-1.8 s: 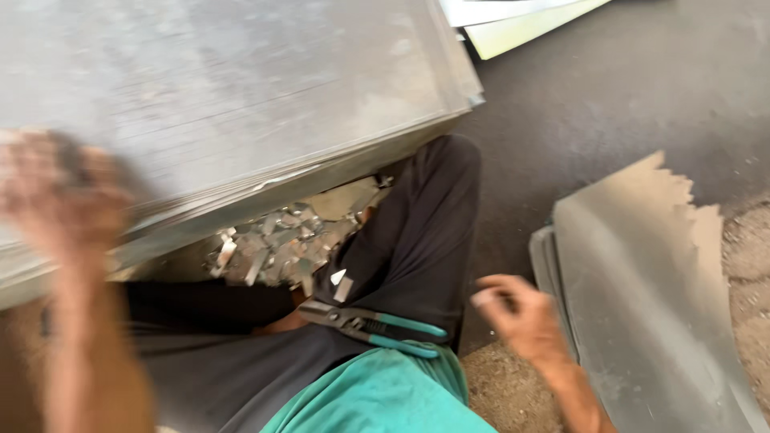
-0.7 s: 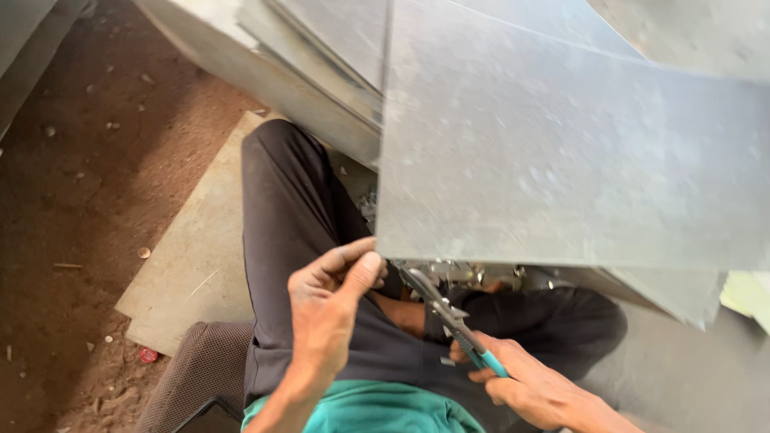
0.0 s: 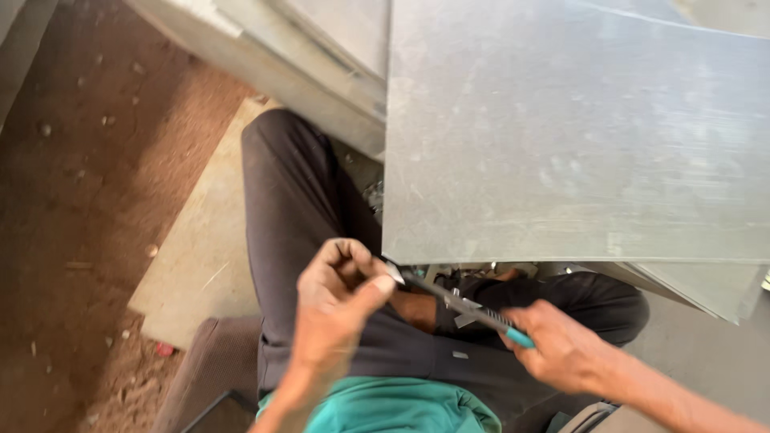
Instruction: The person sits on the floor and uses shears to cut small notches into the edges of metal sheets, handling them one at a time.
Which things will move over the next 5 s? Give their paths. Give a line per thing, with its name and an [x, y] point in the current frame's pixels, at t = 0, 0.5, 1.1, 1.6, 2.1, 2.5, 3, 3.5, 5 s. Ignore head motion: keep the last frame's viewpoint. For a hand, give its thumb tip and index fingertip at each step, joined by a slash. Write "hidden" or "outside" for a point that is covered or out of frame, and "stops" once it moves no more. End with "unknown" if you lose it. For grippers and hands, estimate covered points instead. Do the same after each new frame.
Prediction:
teal-handled metal shears: [467, 308] [496, 376] [526, 368] [530, 353] [543, 358] outside [592, 409] [528, 407] [512, 376]
curved galvanized metal sheet: [577, 138] [585, 126] [648, 198] [631, 199] [645, 197] [569, 185] [588, 214] [562, 167] [530, 171]
left hand: [390, 274]/[368, 257] [409, 212]/[418, 257] [509, 271]/[507, 270] [506, 268]/[507, 268] [533, 191]/[492, 230] [610, 330]/[605, 333] [638, 345]/[627, 335] [598, 311]/[590, 311] [469, 310]/[476, 281]
right hand: [524, 347]/[518, 345] [497, 412]/[496, 402] outside/[511, 403] [548, 432]/[533, 410] [571, 431]/[569, 426] outside outside outside outside/[525, 428]

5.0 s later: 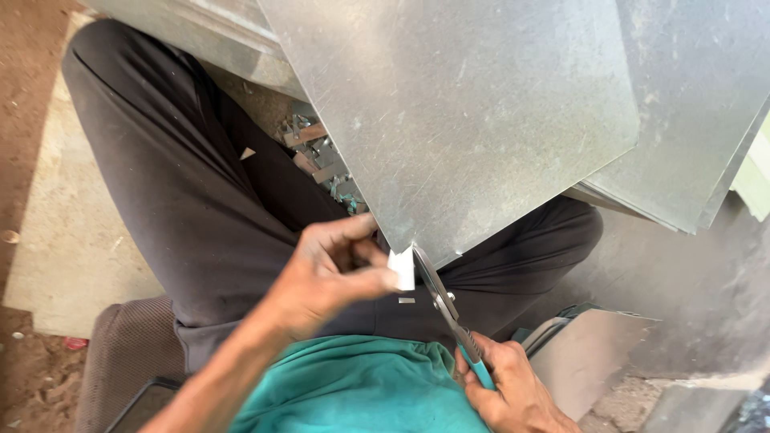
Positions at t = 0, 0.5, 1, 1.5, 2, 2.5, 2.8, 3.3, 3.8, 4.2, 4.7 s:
teal-handled metal shears: [452, 318] [526, 328] [513, 333] [516, 329] [508, 342] [472, 319] [453, 318] [456, 285] [433, 251] [436, 251] [457, 270]
curved galvanized metal sheet: [451, 96] [473, 82] [529, 117] [527, 104] [508, 67] outside outside outside outside outside [458, 34]
left hand: [392, 269]/[401, 234] [470, 228]/[450, 221] [552, 279]/[546, 269] [544, 277]/[537, 267] [573, 282]/[550, 262] [499, 287]/[484, 241] [571, 271]/[556, 259] [328, 142]/[322, 125] [394, 178]/[388, 147] [399, 173]/[393, 150] [365, 147]/[371, 203]
right hand: [475, 381]/[467, 364] [493, 378]/[481, 364] [486, 393]/[482, 323] [508, 365]/[517, 345] [477, 377]/[475, 365] [463, 367]/[462, 351] [440, 355]/[439, 343] [451, 342]/[435, 328] [455, 330]/[420, 277] [461, 323]/[439, 271] [482, 335]/[465, 320]

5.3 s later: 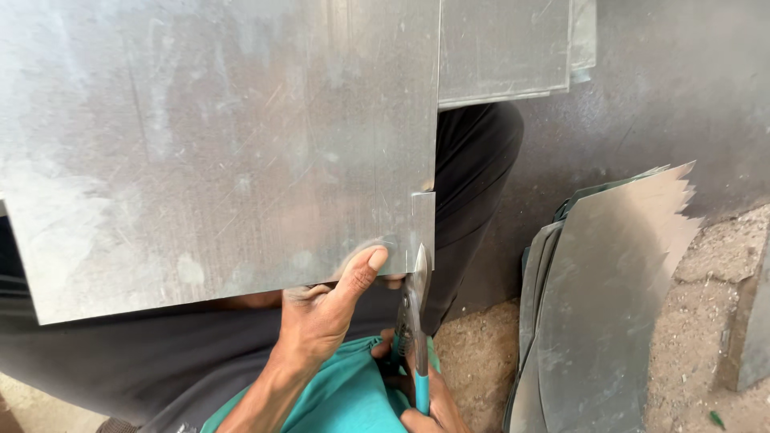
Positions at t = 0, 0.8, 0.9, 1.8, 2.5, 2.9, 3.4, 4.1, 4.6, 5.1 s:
teal-handled metal shears: [414, 327] [408, 325] [413, 313] [367, 299] [257, 351] [191, 371] [247, 340] [293, 333] [335, 315] [405, 295]
curved galvanized metal sheet: [223, 132] [212, 134] [211, 137] [75, 104] outside outside outside [60, 112] [94, 70] [97, 25]
left hand: [379, 259]/[378, 249] [374, 275]/[376, 263] [370, 274]/[372, 262] [184, 287]/[187, 273] [100, 384]/[15, 318] [68, 390]/[25, 316] [81, 395]/[49, 314] [184, 324]/[157, 262] [222, 288]/[199, 246] [199, 284]/[180, 272]
right hand: [408, 408]/[390, 331] [386, 388]/[382, 343] [404, 392]/[407, 338] [423, 346]/[424, 317] [362, 400]/[332, 341] [288, 391]/[279, 322] [351, 377]/[338, 354] [345, 401]/[331, 350] [390, 378]/[383, 362] [425, 342]/[423, 342]

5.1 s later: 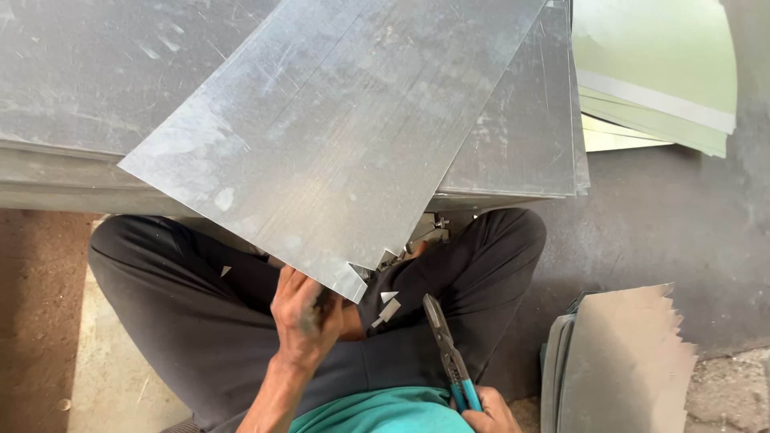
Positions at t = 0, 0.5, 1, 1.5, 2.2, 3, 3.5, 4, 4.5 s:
teal-handled metal shears: [450, 355] [497, 352] [491, 350] [482, 356] [457, 383] [417, 364] stops
curved galvanized metal sheet: [349, 120] [417, 142] [445, 167] [429, 167] [456, 178] [448, 153] [482, 148] [601, 368] outside
left hand: [337, 284]/[335, 270] [410, 267]/[415, 279] [485, 286]/[498, 292] [487, 291]/[483, 284] [334, 292]/[333, 277] [341, 295]/[330, 270] [427, 272]/[428, 270] [546, 393]/[532, 389] [420, 236]/[430, 214]
right hand: [463, 406]/[459, 410] [485, 412]/[477, 402] [490, 423]/[470, 384] [481, 420]/[467, 392] outside/[458, 399] [455, 414]/[445, 386] [561, 307]/[553, 293] outside [597, 423]/[598, 426]

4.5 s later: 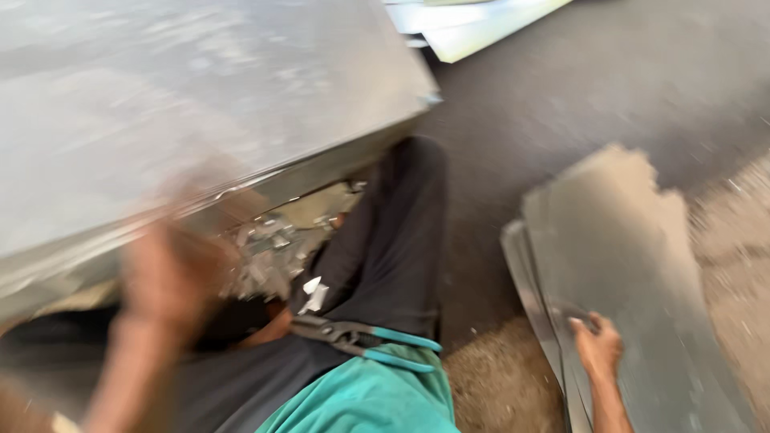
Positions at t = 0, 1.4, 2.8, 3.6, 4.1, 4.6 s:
teal-handled metal shears: [359, 340] [218, 335] [393, 307] [280, 303] [285, 299] [399, 298]
curved galvanized metal sheet: [632, 295] hidden [488, 256] stops
curved galvanized metal sheet: [199, 96] outside [39, 177] [135, 159] [162, 160] [158, 170]
left hand: [227, 222]/[222, 197] [22, 394]/[18, 385] [134, 256]/[165, 250] [150, 290]/[172, 289] [114, 223]/[127, 272] [295, 227]/[308, 232]
right hand: [573, 305]/[582, 307] [262, 356]/[241, 328] [439, 341]/[434, 314] [311, 350]/[302, 334] [326, 330]/[326, 328] [389, 376]/[376, 344]

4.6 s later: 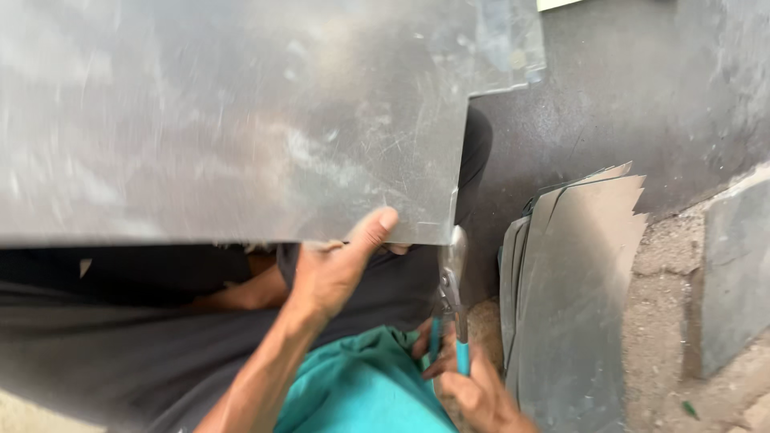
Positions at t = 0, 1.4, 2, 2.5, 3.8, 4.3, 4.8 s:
teal-handled metal shears: [452, 303] [369, 307] [359, 317] [380, 306] [469, 264] [420, 291] [400, 276]
curved galvanized metal sheet: [229, 114] [189, 143] [197, 155] [181, 157] [288, 67] [156, 38] outside
left hand: [382, 220]/[387, 224] [264, 306]/[243, 264] [261, 322]/[242, 276] [242, 320]/[213, 303] [427, 219]/[422, 211] [414, 239]/[400, 223] [404, 224]/[403, 209]
right hand: [441, 382]/[418, 344] [422, 363]/[385, 311] [415, 374]/[393, 364] [420, 355]/[412, 344] [472, 311]/[498, 297] [432, 341]/[429, 328] [415, 305]/[414, 306]

